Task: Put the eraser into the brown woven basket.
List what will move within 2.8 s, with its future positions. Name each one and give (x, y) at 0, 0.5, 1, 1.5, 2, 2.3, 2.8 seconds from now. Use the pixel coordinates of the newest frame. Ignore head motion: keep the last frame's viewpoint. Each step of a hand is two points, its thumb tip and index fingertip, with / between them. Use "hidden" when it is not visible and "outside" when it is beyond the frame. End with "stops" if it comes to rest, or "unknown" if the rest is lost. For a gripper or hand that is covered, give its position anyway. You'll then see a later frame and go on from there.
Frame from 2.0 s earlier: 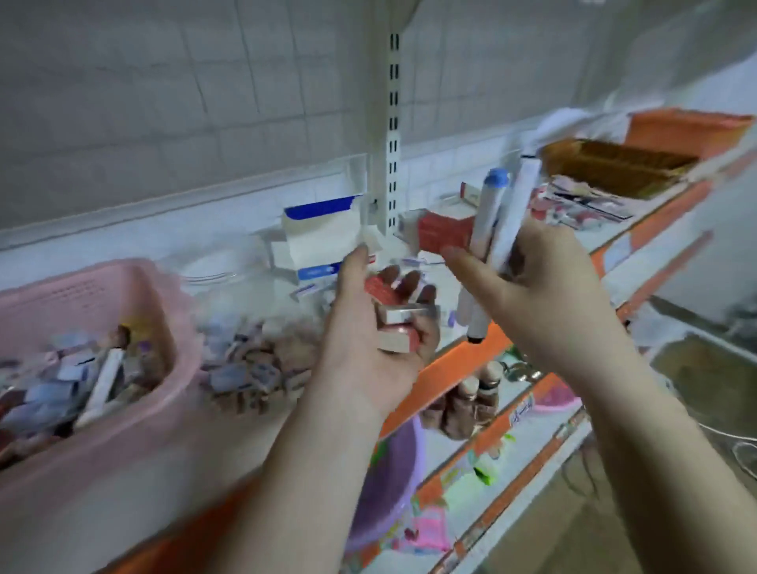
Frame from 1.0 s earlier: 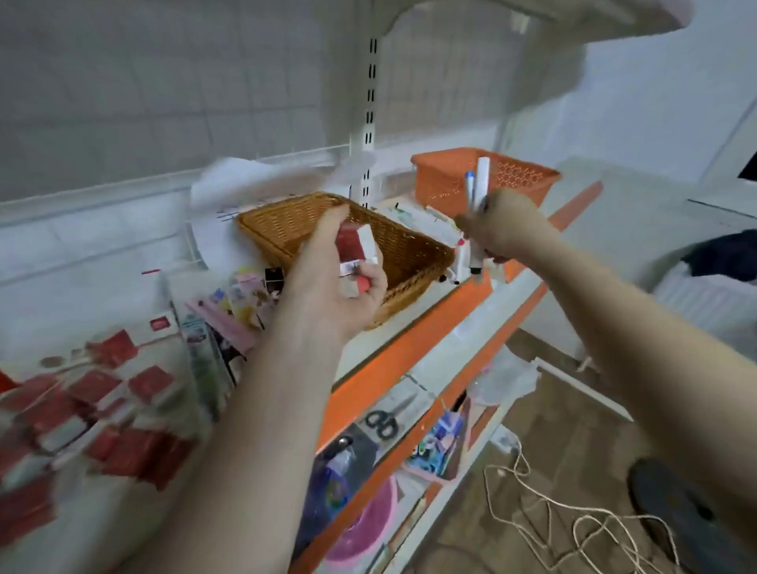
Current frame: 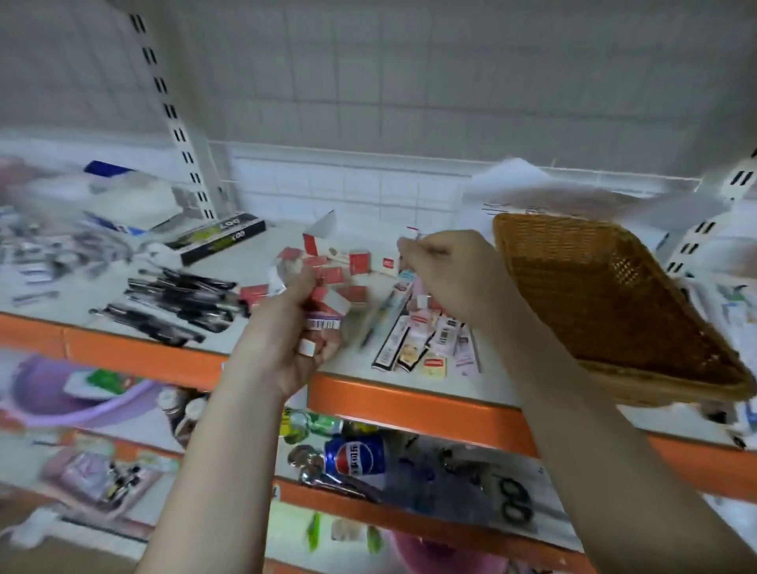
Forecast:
handful of red and white erasers: (323, 314) (142, 245) (195, 225) (213, 237) stops
small white and blue eraser: hidden hidden (293, 277) (283, 302) (283, 294) (342, 225) (112, 210)
left hand: (322, 266)/(332, 285) (242, 237)/(250, 253) (282, 228)/(295, 253) (289, 223)/(295, 245) (237, 230)/(249, 230) (292, 245)/(302, 253) (43, 243)/(54, 238)
right hand: (399, 238)/(407, 272) (221, 250)/(248, 245) (274, 251)/(279, 229) (312, 262)/(329, 241) (276, 295)/(289, 292) (342, 232)/(331, 230) (118, 215)/(120, 209)

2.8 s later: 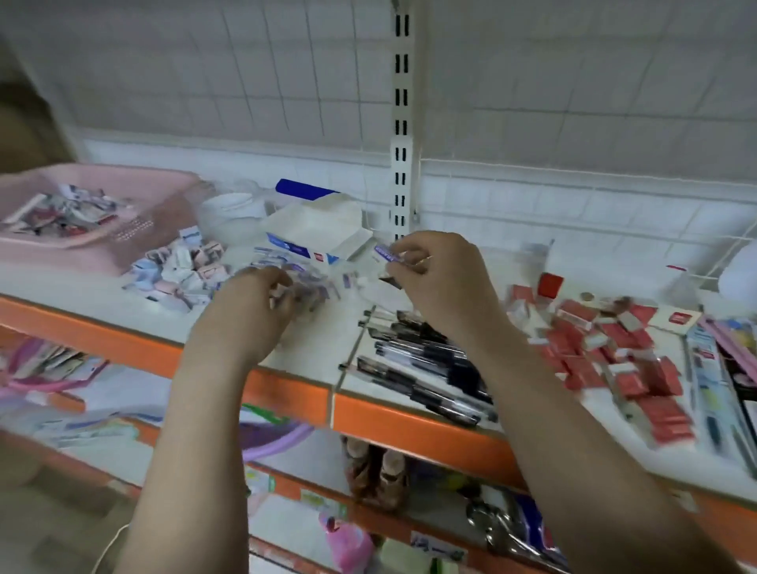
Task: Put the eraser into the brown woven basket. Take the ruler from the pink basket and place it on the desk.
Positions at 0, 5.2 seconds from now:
left hand: (289, 287)/(289, 277) (47, 167)/(27, 166)
right hand: (392, 260)/(386, 251) (104, 234)/(122, 223)

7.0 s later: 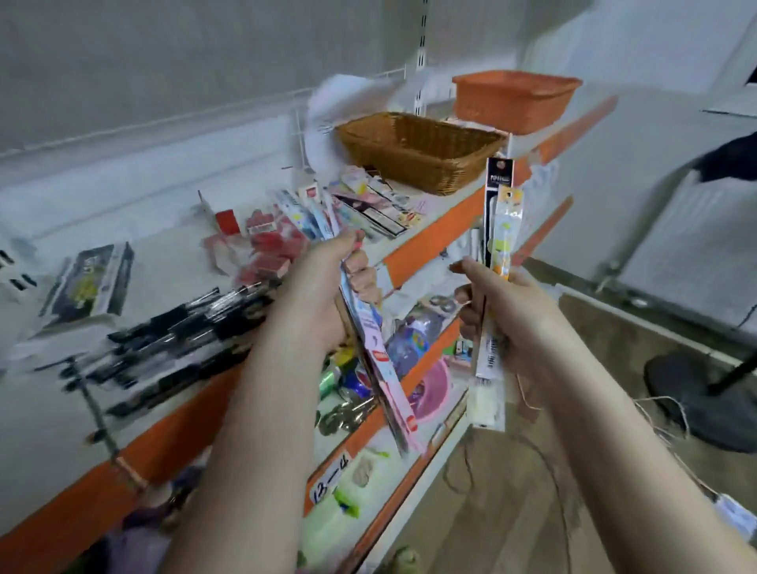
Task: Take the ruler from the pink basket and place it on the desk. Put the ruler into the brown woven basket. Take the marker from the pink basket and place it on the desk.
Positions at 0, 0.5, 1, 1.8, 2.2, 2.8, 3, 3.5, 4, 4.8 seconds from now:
bundle of blue and pink long flat packets: (361, 314) (381, 168) (360, 214) stops
black and yellow long flat packets: (494, 284) (394, 126) (369, 182) stops
left hand: (357, 230)/(355, 246) (351, 107)/(355, 134) (333, 163)/(316, 183) (428, 114)/(417, 122) (428, 133)/(406, 131) outside unknown
right hand: (458, 258)/(447, 272) (355, 118)/(362, 130) (355, 169)/(357, 167) (462, 110)/(462, 112) (461, 98)/(448, 98) (191, 414)/(122, 363) outside unknown

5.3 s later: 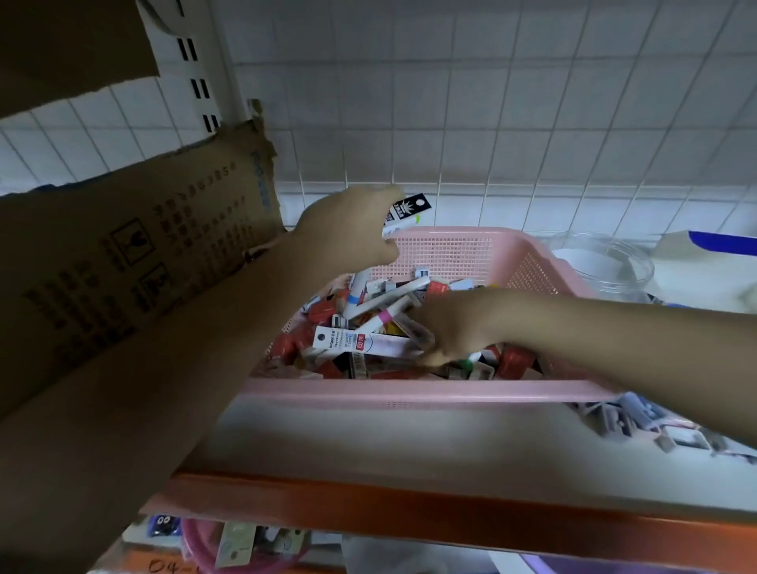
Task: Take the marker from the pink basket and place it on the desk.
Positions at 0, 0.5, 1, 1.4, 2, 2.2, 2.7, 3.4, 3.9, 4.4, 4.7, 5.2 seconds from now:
bunch of white markers with colored bands: (364, 272) (335, 321) (328, 335) (350, 307) (358, 273) (364, 262) (413, 253) outside outside outside outside outside
bundle of white, pink and black long packets: hidden hidden hidden (408, 289) (498, 208) (471, 254) (555, 227) hidden hidden outside outside outside
slim white packet with black top: (402, 213) (382, 272) (378, 262) (375, 254) (370, 242) (370, 225) (404, 183) outside hidden outside outside outside
left hand: (393, 241)/(397, 208) (373, 304)/(378, 262) (341, 342)/(342, 292) (343, 338)/(326, 340) (357, 310)/(347, 303) (363, 297)/(359, 296) (453, 218)/(446, 239) outside outside outside outside outside
right hand: (402, 358)/(435, 348) (416, 363)/(410, 326) (413, 353)/(417, 346) (420, 319)/(445, 314) (449, 193)/(479, 194) (436, 277)/(447, 253) (517, 192)/(531, 210) unknown

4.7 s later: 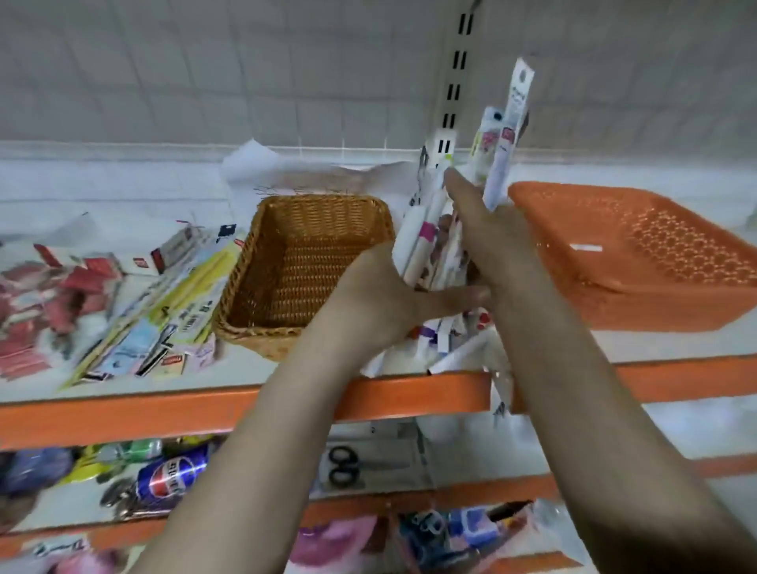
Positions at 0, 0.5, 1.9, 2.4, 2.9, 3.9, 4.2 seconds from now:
bunch of white markers with colored bands: (410, 254) (418, 226) (464, 209) (453, 301) stops
bundle of white, pink and black long packets: (485, 195) (486, 186) (505, 198) (485, 248) (518, 176) (435, 229) (421, 238)
slim white packet with black top: (416, 189) (419, 194) (445, 200) (402, 209) (422, 210) hidden hidden
single white marker: (464, 352) (464, 352) (464, 352) (464, 352) (464, 352) (468, 360) (496, 316)
left hand: (481, 294)/(449, 278) (455, 245)/(442, 254) (501, 246)/(477, 212) (420, 207)/(430, 214) (467, 201)/(449, 222) (425, 253)/(427, 261) (411, 271)/(411, 273)
right hand: (437, 170)/(432, 205) (469, 151)/(444, 198) (444, 209)/(441, 207) (440, 242)/(462, 245) (499, 144)/(488, 151) (468, 368)/(453, 343) (496, 294)/(487, 303)

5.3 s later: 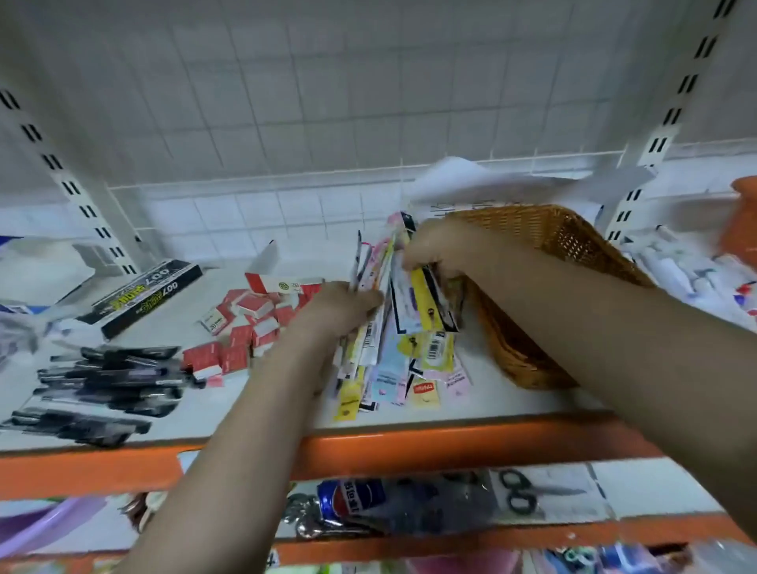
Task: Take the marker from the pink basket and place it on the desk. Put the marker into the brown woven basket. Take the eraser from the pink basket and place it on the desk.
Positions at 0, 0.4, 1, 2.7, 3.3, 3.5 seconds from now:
bundle of white, pink and black long packets: (384, 296) (387, 312) (272, 345) hidden hidden hidden
left hand: (380, 293)/(369, 314) (373, 287)/(381, 276) outside outside outside outside

